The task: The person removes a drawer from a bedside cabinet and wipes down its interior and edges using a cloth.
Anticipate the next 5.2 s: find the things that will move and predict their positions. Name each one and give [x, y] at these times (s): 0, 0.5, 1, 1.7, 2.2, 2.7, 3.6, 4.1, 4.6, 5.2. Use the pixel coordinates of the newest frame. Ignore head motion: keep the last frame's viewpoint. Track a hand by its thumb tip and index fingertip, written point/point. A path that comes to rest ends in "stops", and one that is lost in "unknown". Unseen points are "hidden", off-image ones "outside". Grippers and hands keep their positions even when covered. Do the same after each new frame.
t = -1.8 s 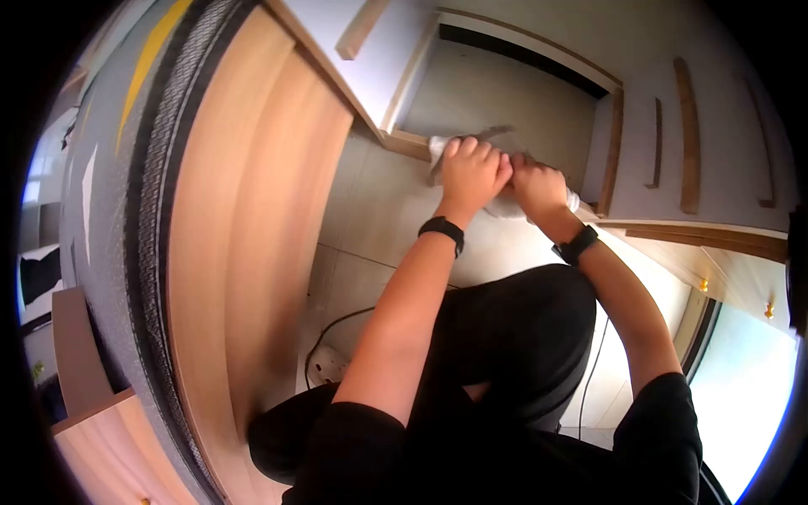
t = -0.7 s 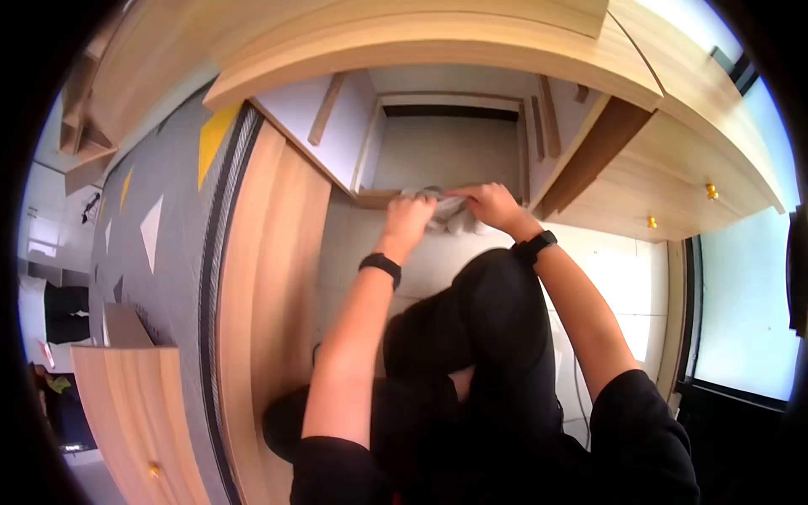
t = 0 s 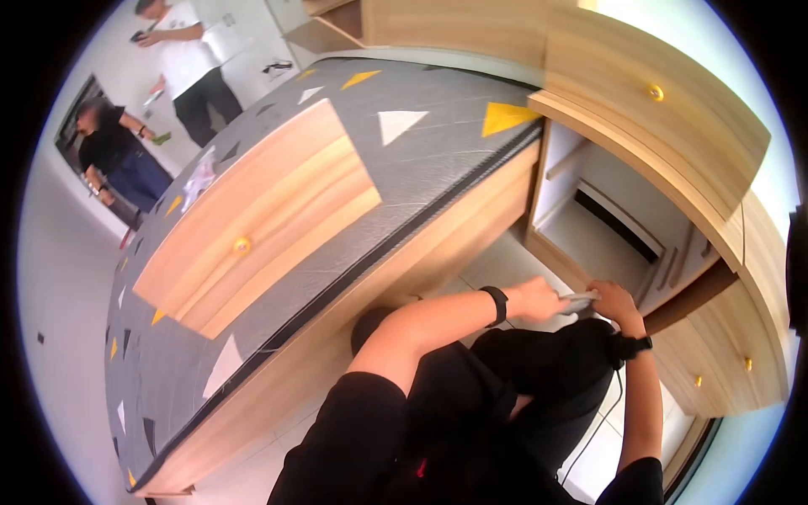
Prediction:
light gray striped cloth: [578, 304] [661, 207] [704, 209] [623, 151] [585, 117] [592, 279] [597, 319] [609, 333] [600, 343] [548, 370]
wooden drawer with white interior: [741, 347] [741, 347] [741, 347] [741, 347] [741, 347] [741, 347] [728, 385] [740, 370] [717, 407] [657, 421]
left hand: [551, 301]/[558, 296] [623, 162]/[638, 163] [674, 177]/[677, 173] [611, 130]/[608, 118] [559, 102]/[557, 93] [604, 235]/[598, 237] [631, 305]/[641, 258] [661, 377]/[671, 341] [633, 423]/[657, 383] [558, 454]/[563, 421]
right hand: [598, 300]/[593, 289] [713, 208]/[702, 174] [740, 223]/[739, 194] [635, 130]/[644, 136] [573, 114]/[586, 116] [688, 364]/[717, 357] [723, 432]/[724, 435] [761, 407]/[753, 414] [724, 486]/[708, 488] [703, 491]/[690, 489]

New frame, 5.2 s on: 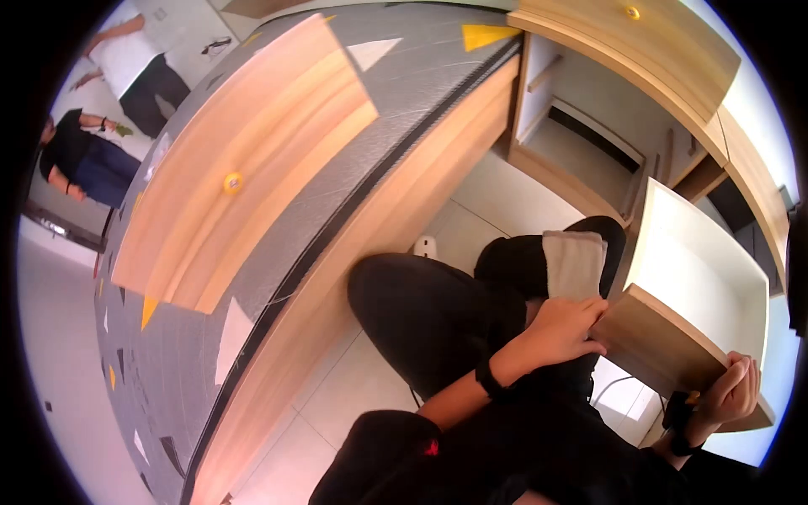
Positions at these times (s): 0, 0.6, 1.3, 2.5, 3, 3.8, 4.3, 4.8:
light gray striped cloth: [573, 265] [506, 307] [401, 361] [397, 386] [445, 253] [537, 247] [518, 265] [476, 116]
wooden drawer with white interior: [688, 297] [533, 257] [326, 189] [306, 212] [311, 203] stops
left hand: [602, 349]/[599, 313] [445, 403]/[432, 395] [337, 333]/[287, 342] [368, 334]/[330, 352] [473, 348]/[482, 337] [376, 301]/[375, 292] [373, 284]/[376, 296] [277, 456]/[276, 440]
right hand: [745, 359]/[732, 360] [744, 423]/[709, 351] [319, 117]/[363, 141] [383, 266]/[322, 236] [480, 206]/[446, 201] [549, 215]/[535, 201] [544, 219]/[520, 203] [533, 38]/outside

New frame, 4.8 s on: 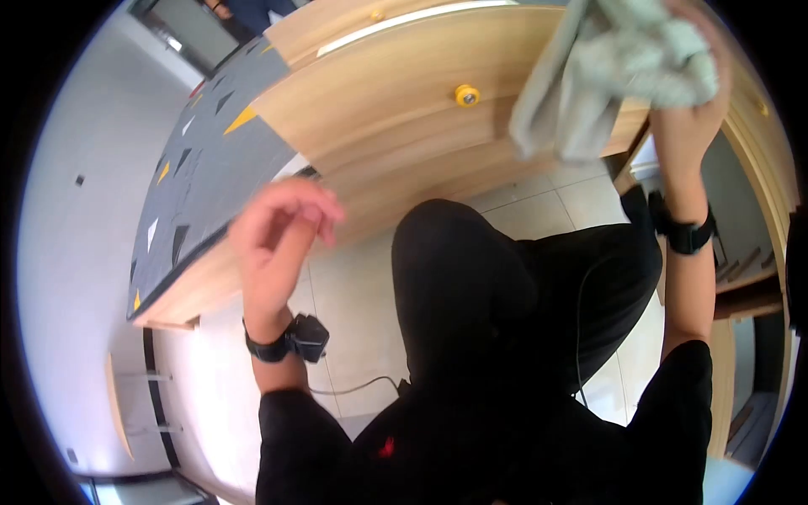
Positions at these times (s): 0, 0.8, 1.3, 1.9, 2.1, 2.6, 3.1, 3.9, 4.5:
light gray striped cloth: [606, 69] [364, 225] [536, 174] [570, 96] [512, 135] [508, 229] [510, 251] [490, 216] [470, 232]
wooden drawer with white interior: [442, 88] [442, 88] [442, 88] [421, 64] [446, 86] [470, 168] [466, 177] [458, 161] [472, 174]
left hand: [301, 181]/[318, 157] [227, 19]/[228, 14] outside [385, 149]/[378, 102] [398, 210]/[394, 170] [422, 284]/[429, 269] [433, 291]/[432, 266] [427, 253]/[457, 221] [433, 278]/[452, 236]
right hand: [664, 39]/[672, 7] [339, 202]/[323, 165] [561, 68]/[543, 62] [508, 84]/[495, 37] [533, 166]/[522, 141] [527, 261]/[512, 246] [538, 267]/[531, 242] [548, 223]/[512, 196] [453, 276]/[452, 251]

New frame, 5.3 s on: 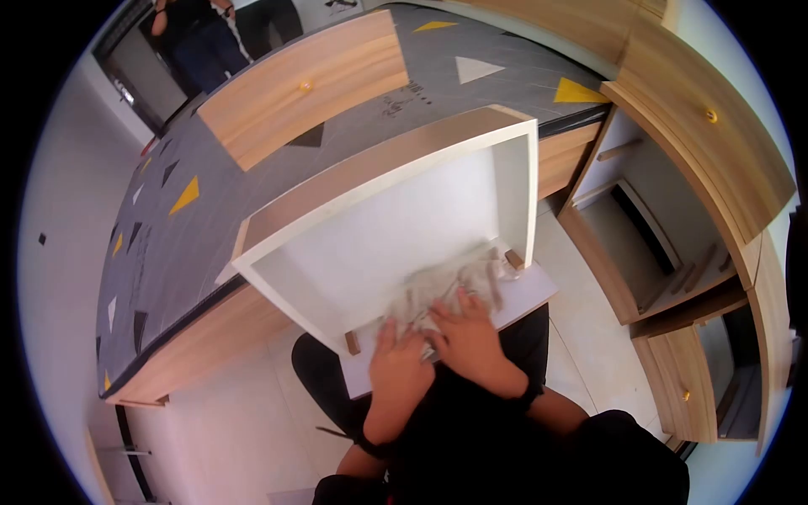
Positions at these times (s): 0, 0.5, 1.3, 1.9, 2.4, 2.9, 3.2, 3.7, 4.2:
light gray striped cloth: [442, 298] [415, 326] [381, 218] [387, 242] [415, 270] [447, 263] [446, 267] [417, 276] [408, 284]
wooden drawer with white interior: [401, 242] [396, 262] [403, 232] [409, 227] [406, 227] [410, 225] [408, 224] stops
left hand: [413, 355]/[420, 334] [390, 373]/[399, 343] [374, 275]/[358, 236] [375, 279]/[366, 278] [405, 300]/[389, 305] [427, 313]/[420, 306] [412, 299]/[400, 305] [380, 316]/[370, 307] [383, 312]/[377, 293]
right hand: [422, 335]/[425, 312] [477, 329]/[452, 318] [421, 246]/[396, 201] [411, 269]/[393, 250] [439, 311]/[419, 284] [487, 288]/[480, 269] [481, 292]/[472, 272] [411, 318]/[402, 303] [392, 322]/[385, 312]

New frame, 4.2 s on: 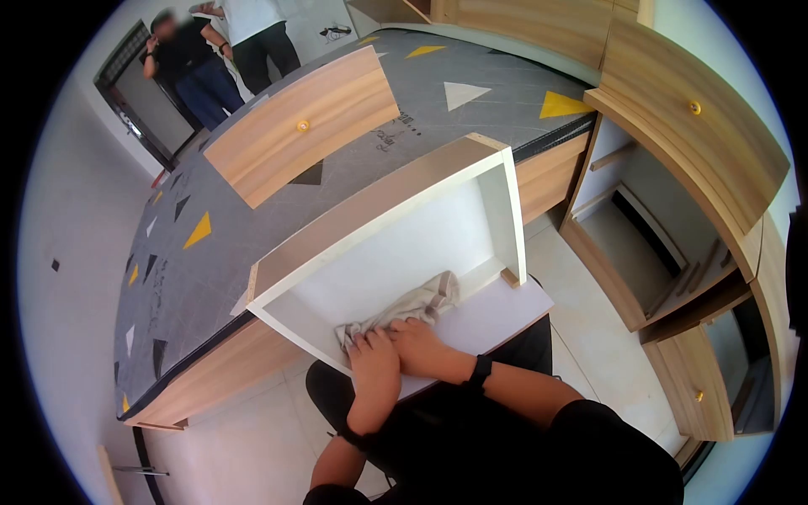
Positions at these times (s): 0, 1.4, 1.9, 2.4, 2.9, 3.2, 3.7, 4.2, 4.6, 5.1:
light gray striped cloth: [407, 312] [409, 309] [407, 313] [412, 332] [407, 306] [395, 297] [364, 300] [403, 299] [443, 257] [449, 242]
wooden drawer with white interior: [401, 263] [397, 270] [399, 268] [393, 276] [381, 285] [392, 272] [395, 269] stops
left hand: [386, 340]/[378, 322] [394, 360]/[367, 329] [389, 363]/[385, 325] [376, 359]/[379, 334] [363, 331]/[352, 312] [362, 330]/[360, 314] [367, 330]/[364, 317] [405, 335]/[410, 315] [415, 291]/[391, 249] [409, 285]/[415, 249]
right hand: [394, 349]/[387, 340] [382, 344]/[381, 336] [435, 334]/[416, 318] [437, 324]/[431, 298] [453, 280]/[443, 257] [377, 310]/[361, 292] [366, 318]/[353, 313] [416, 314]/[407, 306] [430, 233]/[426, 211] [433, 235]/[434, 216]

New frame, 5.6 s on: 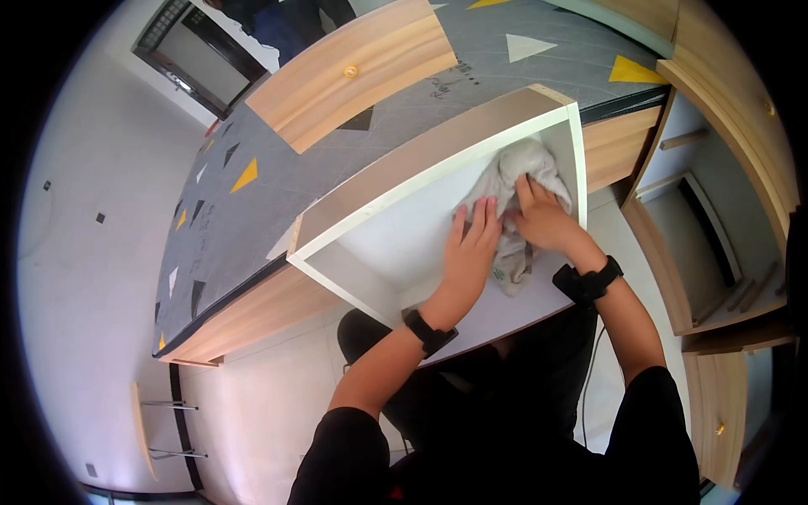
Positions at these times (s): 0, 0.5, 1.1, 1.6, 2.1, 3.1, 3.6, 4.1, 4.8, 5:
light gray striped cloth: [515, 206] [520, 240] [437, 283] [487, 276] [424, 306] [448, 310] [441, 322] [352, 258] [373, 229] [377, 223]
wooden drawer with white interior: [452, 225] [448, 223] [446, 229] [441, 232] [426, 239] [370, 272] [349, 296] [349, 296] [436, 248] [442, 236]
left hand: [484, 236]/[496, 209] [494, 261]/[495, 250] [420, 301]/[423, 294] [446, 314]/[449, 303] [418, 333]/[412, 309] [409, 339]/[413, 328] [410, 337]/[407, 325] [261, 244]/[244, 221] [361, 228]/[337, 209] [359, 240]/[343, 214]
right hand: [512, 206]/[517, 166] [530, 270]/[526, 226] [449, 310]/[434, 274] [511, 270]/[515, 261] [432, 303]/[427, 303] [492, 277]/[480, 251] [488, 283]/[476, 271] [407, 95]/[381, 70] [368, 226]/[353, 205] [380, 225]/[362, 214]

